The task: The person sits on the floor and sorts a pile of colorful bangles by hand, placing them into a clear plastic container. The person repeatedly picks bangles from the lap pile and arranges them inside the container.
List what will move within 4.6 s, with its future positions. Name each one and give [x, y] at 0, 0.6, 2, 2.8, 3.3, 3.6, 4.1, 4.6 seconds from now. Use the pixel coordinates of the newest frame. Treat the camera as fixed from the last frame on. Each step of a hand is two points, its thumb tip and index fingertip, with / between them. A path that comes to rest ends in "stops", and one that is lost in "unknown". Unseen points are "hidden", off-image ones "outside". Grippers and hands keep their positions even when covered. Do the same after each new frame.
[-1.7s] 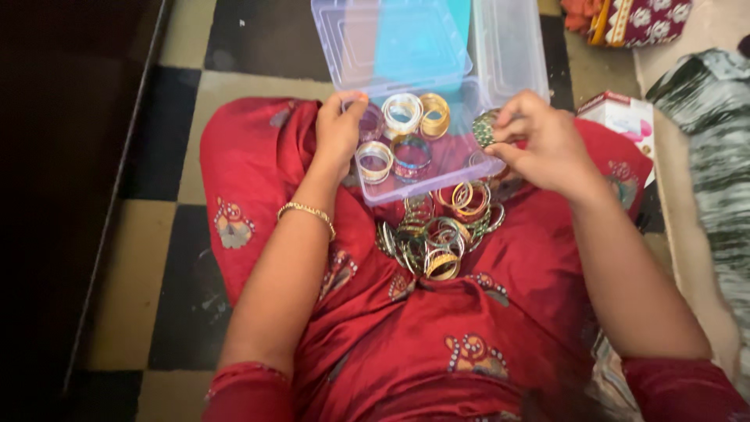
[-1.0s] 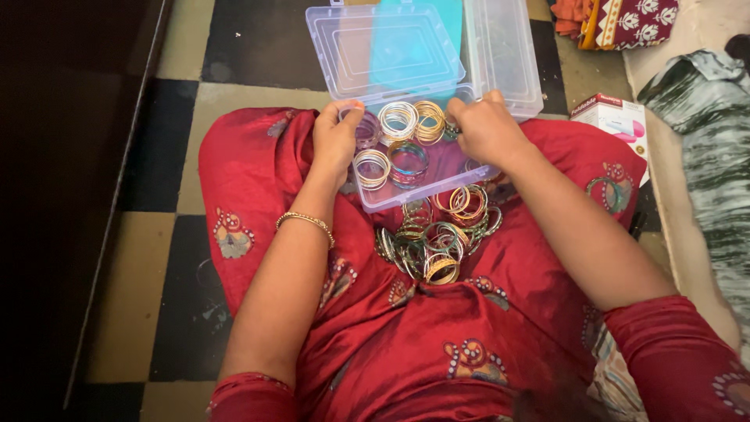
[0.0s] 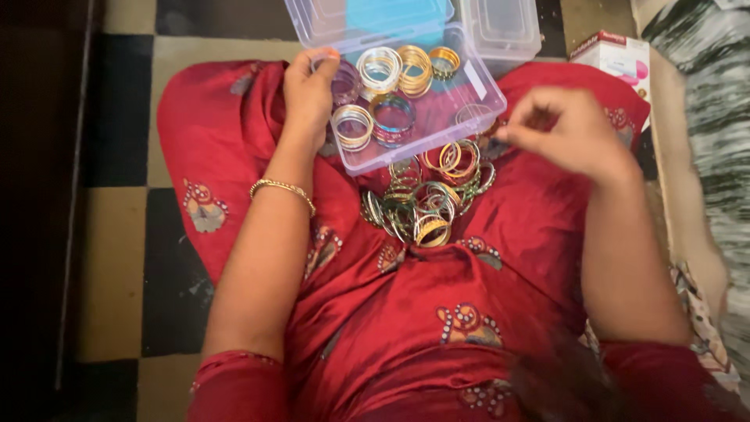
large green and gold bangle stack: hidden [477, 192] [480, 176] [502, 149] [493, 169] hidden hidden hidden
right hand: [503, 136]/[512, 131] [479, 205]/[476, 186] [491, 165]/[494, 153] [507, 153]/[508, 140] [549, 172]/[533, 147] outside outside outside

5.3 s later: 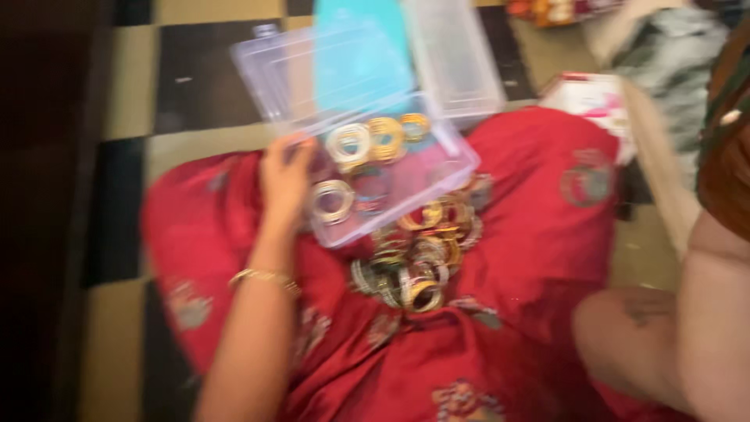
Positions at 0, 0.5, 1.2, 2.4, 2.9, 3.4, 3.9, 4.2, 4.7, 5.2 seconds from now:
clear plastic container with hinged lid: [384, 168] [344, 189] [418, 138] stops
large green and gold bangle stack: [727, 123] [632, 161] [477, 118] [445, 128] [454, 135] stops
thin gold bangle: hidden hidden hidden hidden hidden [505, 180] [493, 160] [504, 129] [515, 143] [522, 162]
left hand: [312, 145]/[309, 137] [269, 159]/[268, 153] [349, 106]/[346, 101] stops
right hand: outside/[734, 186] [749, 254]/[684, 169] [497, 107]/[478, 79] [455, 131]/[447, 111] [499, 172]/[499, 168] [518, 186]/[515, 186] [524, 160]/[513, 163] [540, 130]/[533, 141] [546, 147]/[513, 108] [573, 104]/[524, 145]

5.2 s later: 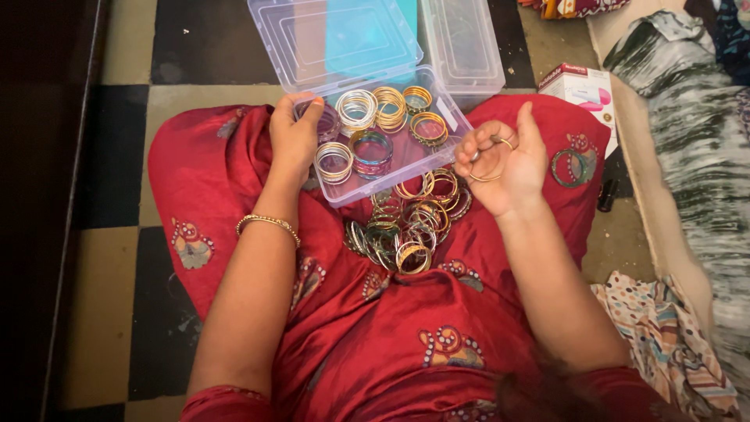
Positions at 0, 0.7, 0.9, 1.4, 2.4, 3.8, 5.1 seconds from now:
thin gold bangle: [489, 158] [503, 128] [487, 116] [423, 122] hidden hidden hidden
left hand: [319, 101]/[316, 98] [318, 102]/[315, 97] [318, 101]/[315, 97] [319, 106]/[314, 97] [316, 106]/[312, 98] [311, 102]/[313, 93] [304, 96]/[305, 89]
right hand: [533, 105]/[490, 141] [518, 97]/[483, 92] [482, 94]/[458, 79] [411, 141]/[417, 96] [462, 189]/[450, 182] [434, 138]/[433, 128] [531, 173]/[536, 172]

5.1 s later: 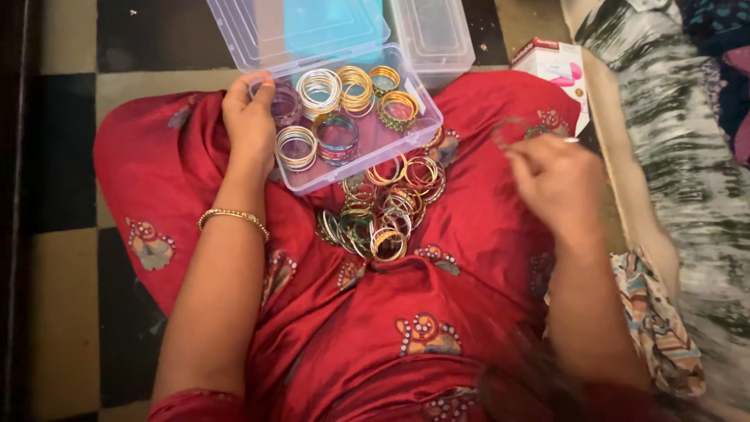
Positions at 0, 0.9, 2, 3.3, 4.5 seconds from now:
thin dark green bangle: [511, 135] [544, 132] stops
right hand: [505, 155]/[510, 154] [445, 186]/[445, 183] [404, 119]/[400, 108] [404, 148]/[415, 137] [426, 97]/[430, 88]

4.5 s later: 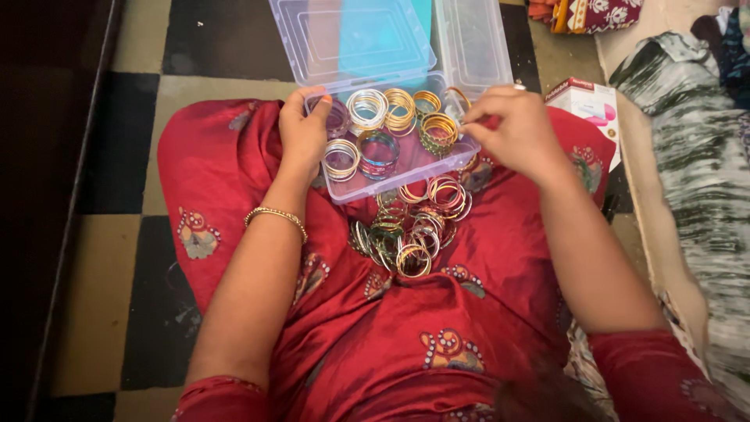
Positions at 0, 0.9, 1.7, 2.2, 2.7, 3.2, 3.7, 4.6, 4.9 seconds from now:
large green and gold bangle stack: [437, 134] [437, 133] [438, 127] [452, 124] [445, 111] [444, 120] [437, 129] [428, 133] [431, 143]
thin gold bangle: [458, 104] [439, 125] hidden hidden hidden hidden hidden hidden hidden
right hand: [465, 128]/[469, 120] [442, 149]/[442, 133] [442, 147]/[439, 118] [455, 120]/[454, 99] [453, 93]/[456, 78] [452, 101]/[459, 86] [435, 141]/[442, 111] [425, 149]/[439, 131] [393, 253]/[393, 244]

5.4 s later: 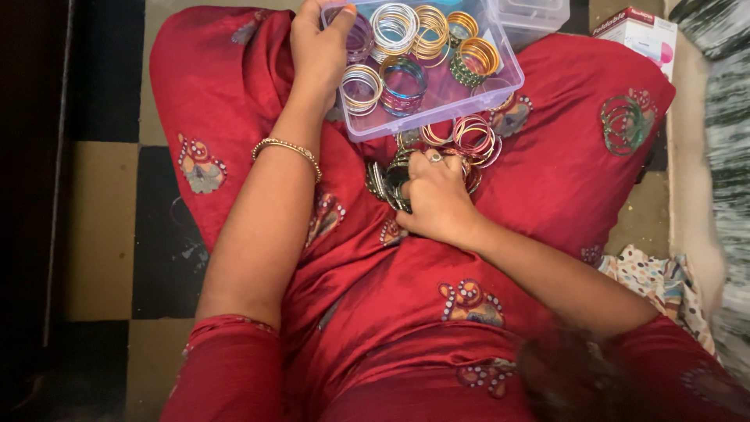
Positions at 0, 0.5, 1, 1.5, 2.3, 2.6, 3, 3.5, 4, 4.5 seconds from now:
bunch of green bangles: [402, 188] [444, 153] [464, 148] stops
thin silver bangle: hidden hidden [437, 161] [437, 162] [493, 145] [475, 148] [485, 160] [653, 155] [565, 149] [619, 143]
thin grey-green bangle: hidden hidden hidden hidden hidden [476, 147] [484, 155] [610, 165] [551, 161] [596, 144]
left hand: [351, 7]/[349, 6] [351, 12]/[347, 12] [353, 13]/[345, 16] [352, 16]/[349, 23] [354, 13]/[349, 5] [353, 15]/[349, 7] [352, 20]/[348, 12] [361, 7]/outside [356, 15]/[353, 6] [354, 17]/[350, 9]
right hand: [402, 219]/[411, 204] [457, 160]/[463, 154] [477, 141]/[492, 114] [450, 167]/[468, 168] [476, 164]/[488, 165] [455, 168]/[471, 166] [481, 165]/[488, 162] [633, 165]/[644, 162] [584, 159]/[584, 161] [582, 163]/[593, 169]

